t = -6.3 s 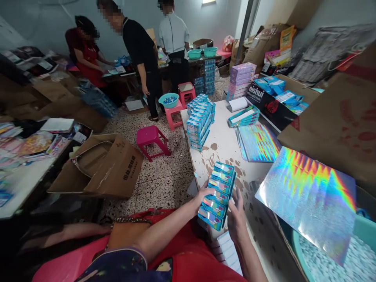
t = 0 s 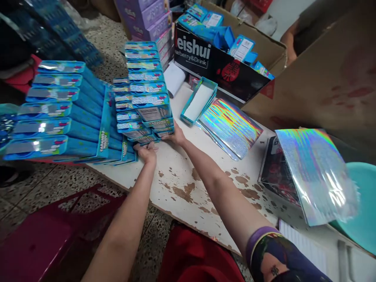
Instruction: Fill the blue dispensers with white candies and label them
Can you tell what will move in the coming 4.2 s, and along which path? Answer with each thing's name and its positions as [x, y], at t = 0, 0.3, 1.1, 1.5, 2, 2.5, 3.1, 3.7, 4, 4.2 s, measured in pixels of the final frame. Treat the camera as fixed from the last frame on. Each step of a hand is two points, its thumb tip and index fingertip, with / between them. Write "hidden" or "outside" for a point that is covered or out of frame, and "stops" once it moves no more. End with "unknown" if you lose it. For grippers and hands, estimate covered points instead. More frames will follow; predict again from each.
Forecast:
display box of blue dispensers: [147, 82] [160, 83] [160, 83] [160, 83] [160, 83] [160, 83] [160, 83] [160, 83] hidden hidden
stack of blue dispenser boxes: [144, 125] [158, 119] [158, 119] [158, 119] [158, 119] [158, 119] [158, 119] [158, 119] hidden hidden
white label sheet: [303, 247] [303, 247] outside outside outside [269, 261] outside outside outside outside
left hand: [153, 143]/[142, 142] [148, 140]/[143, 136] [303, 252]/[293, 241] outside unknown
right hand: [163, 138]/[171, 117] [167, 146]/[177, 133] [333, 273]/[327, 264] outside outside/[293, 264] [251, 227]/[243, 221] outside outside outside unknown

